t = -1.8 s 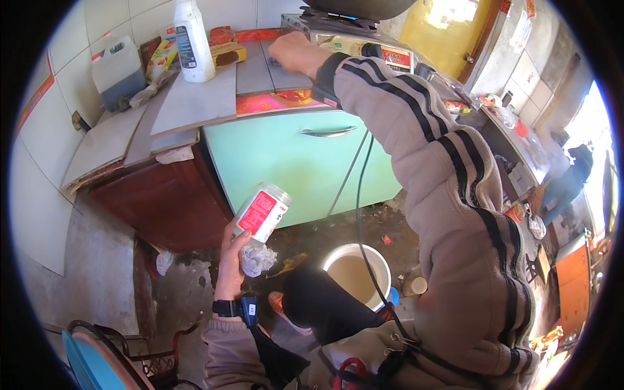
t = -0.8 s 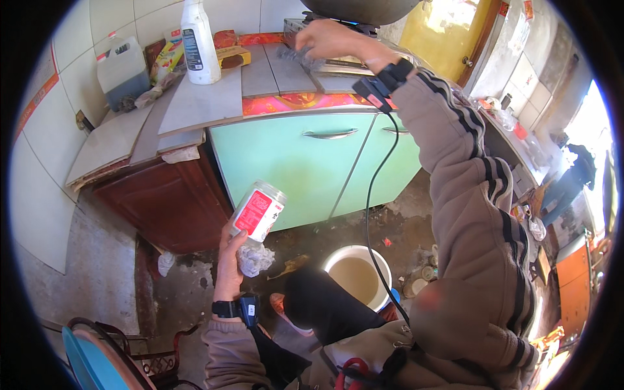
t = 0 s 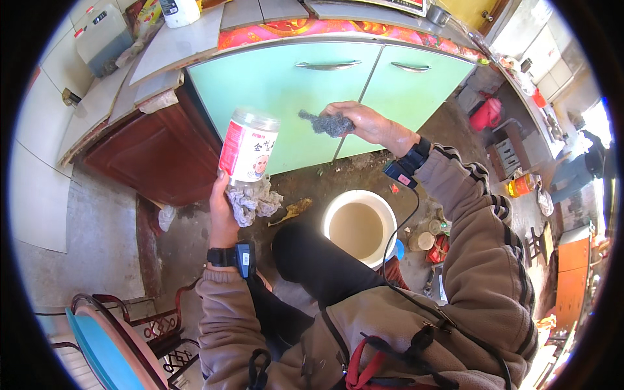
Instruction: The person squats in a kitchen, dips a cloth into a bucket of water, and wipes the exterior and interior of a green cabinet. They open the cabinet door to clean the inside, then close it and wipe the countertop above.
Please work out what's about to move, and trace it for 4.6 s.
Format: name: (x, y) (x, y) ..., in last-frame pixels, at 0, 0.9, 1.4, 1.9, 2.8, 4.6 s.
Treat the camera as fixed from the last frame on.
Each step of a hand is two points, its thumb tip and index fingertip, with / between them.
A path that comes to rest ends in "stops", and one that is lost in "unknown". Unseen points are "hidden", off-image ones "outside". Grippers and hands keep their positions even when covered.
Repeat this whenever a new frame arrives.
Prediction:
clear plastic jar with red and white label: (248, 146) (226, 157) (216, 163) (205, 178) (301, 149) (399, 148)
crumpled grey-white rag: (253, 200) (236, 212) (228, 220) (222, 233) (285, 201) (328, 110)
dark steel wool scrubber: (329, 123) (374, 199) (368, 225) (371, 238) hidden hidden
mint green cabinet door: (288, 102) (288, 102) (288, 102) (288, 102) (288, 102) (328, 100)
left hand: (222, 170)/(239, 156) (201, 182)/(217, 172) (193, 187)/(205, 180) (183, 210)/(193, 203) (286, 173)/(283, 158) (337, 92)/(332, 72)
right hand: (328, 109)/(319, 119) (371, 187)/(368, 195) (369, 223)/(369, 223) (372, 233)/(372, 232) (304, 169)/(297, 141) (400, 158)/(397, 137)

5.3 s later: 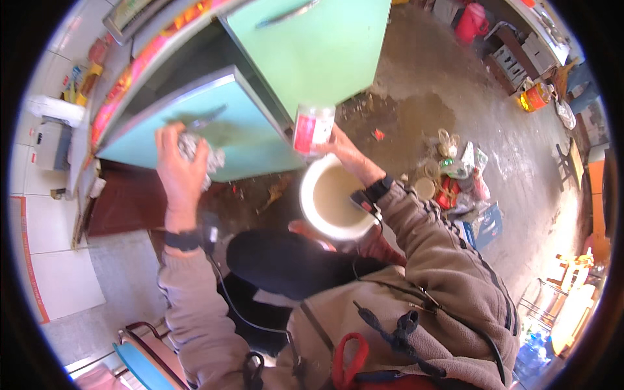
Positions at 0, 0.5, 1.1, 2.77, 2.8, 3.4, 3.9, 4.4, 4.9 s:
clear plastic jar with red and white label: (313, 130) (341, 128) (291, 82) (89, 70) (90, 71) hidden hidden hidden hidden
crumpled grey-white rag: (198, 156) (197, 158) (196, 123) (202, 169) (202, 171) (204, 213) (205, 216) (199, 223) (202, 224)
mint green cabinet door: (210, 132) (207, 130) (210, 122) (203, 118) stops
left hand: (200, 142)/(183, 126) (199, 141)/(182, 125) (206, 123)/(189, 101) (188, 150)/(188, 137) (188, 152)/(187, 139) (189, 198)/(191, 183) (190, 201)/(194, 188) (184, 210)/(189, 199) (187, 212)/(191, 200)
right hand: (311, 147)/(307, 122) (335, 144)/(345, 121) (289, 119)/(294, 61) (105, 91)/(102, 19) (107, 87)/(105, 16) (380, 177)/(385, 162) (374, 195)/(380, 196) (371, 183)/(383, 178) (373, 184)/(384, 161)

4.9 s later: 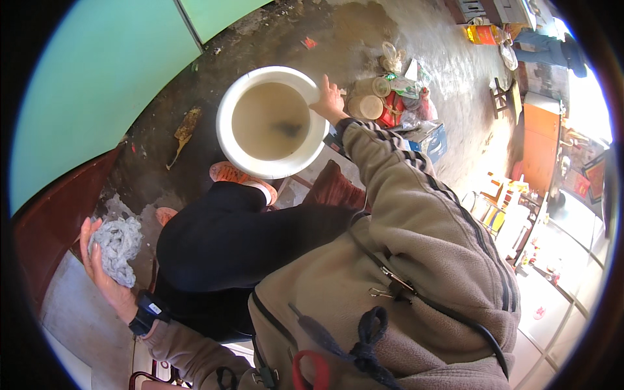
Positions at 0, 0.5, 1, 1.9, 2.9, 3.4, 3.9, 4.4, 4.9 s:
dark steel wool scrubber: (289, 128) (289, 128) (288, 130) (243, 137) (289, 157) (263, 161) (225, 116) (228, 101) (255, 67)
left hand: (92, 245)/(87, 220) (95, 251)/(89, 223) (96, 253)/(90, 224) (99, 258)/(91, 232) stops
right hand: (310, 103)/(323, 75) (305, 124)/(302, 114) (295, 143)/(282, 129) (254, 143)/(251, 144) (305, 163)/(301, 157) (271, 168)/(272, 163) (225, 116)/(228, 110) (233, 105)/(236, 99) (260, 68)/(258, 67)

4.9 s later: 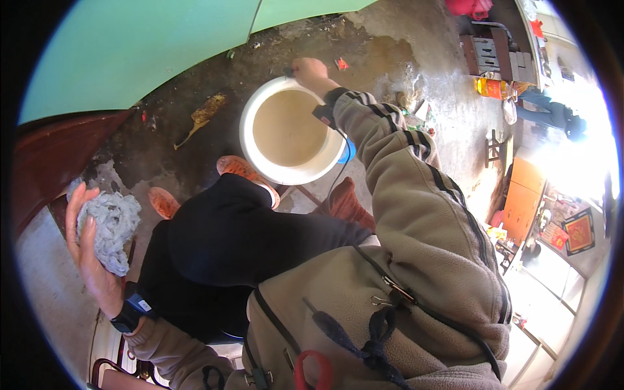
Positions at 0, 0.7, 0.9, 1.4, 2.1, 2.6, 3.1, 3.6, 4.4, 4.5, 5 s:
crumpled grey-white rag: (110, 227) (109, 226) (109, 225) (108, 228) (110, 229) (109, 233) (108, 236) stops
dark steel wool scrubber: (291, 71) (333, 101) (337, 121) (334, 133) (311, 167) (295, 170) (277, 168) (268, 166) (286, 176) (263, 164) (245, 145)
left hand: (88, 221)/(83, 185) (84, 217)/(80, 181) (84, 218)/(80, 182) (84, 215)/(81, 182) (83, 218)/(81, 186) (82, 219)/(81, 190) (83, 228)/(79, 201) stops
right hand: (296, 73)/(294, 72) (337, 104)/(337, 104) (341, 125)/(340, 124) (338, 138)/(337, 138) (321, 167)/(318, 167) (309, 177)/(305, 177) (285, 172)/(284, 172) (278, 173)/(278, 171) (291, 180)/(291, 177) (265, 167)/(268, 168) (250, 146)/(250, 146)

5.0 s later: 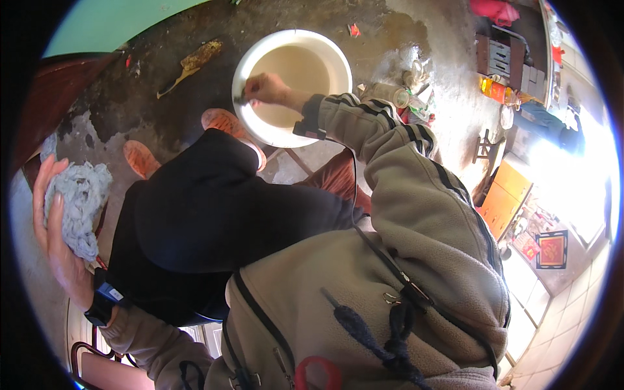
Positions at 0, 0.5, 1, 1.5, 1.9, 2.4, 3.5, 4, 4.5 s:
dark steel wool scrubber: (242, 97) (244, 111) (273, 48) (293, 41) (283, 75) (274, 84) (255, 111) (248, 97) (250, 104)
right hand: (247, 99)/(247, 99) (245, 110)/(248, 108) (279, 52)/(277, 39) (298, 38)/(298, 29) (291, 81)/(284, 68) (286, 92)/(276, 89) (262, 115)/(250, 114) (252, 102)/(246, 95) (257, 103)/(247, 101)

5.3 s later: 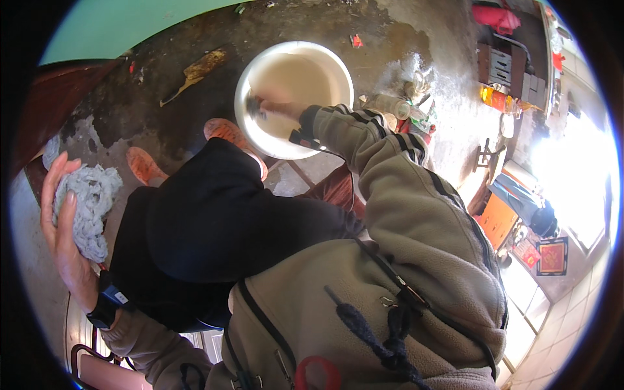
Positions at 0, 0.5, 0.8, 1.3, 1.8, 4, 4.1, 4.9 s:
dark steel wool scrubber: (253, 105) (270, 71) (315, 67) (259, 84) (317, 128) (309, 146) (310, 144) (252, 134)
right hand: (264, 106)/(257, 101) (271, 75)/(267, 73) (315, 66)/(312, 63) (261, 89)/(257, 85) (316, 126)/(313, 124) (314, 148)/(305, 141) (317, 147)/(308, 141) (254, 139)/(252, 127)

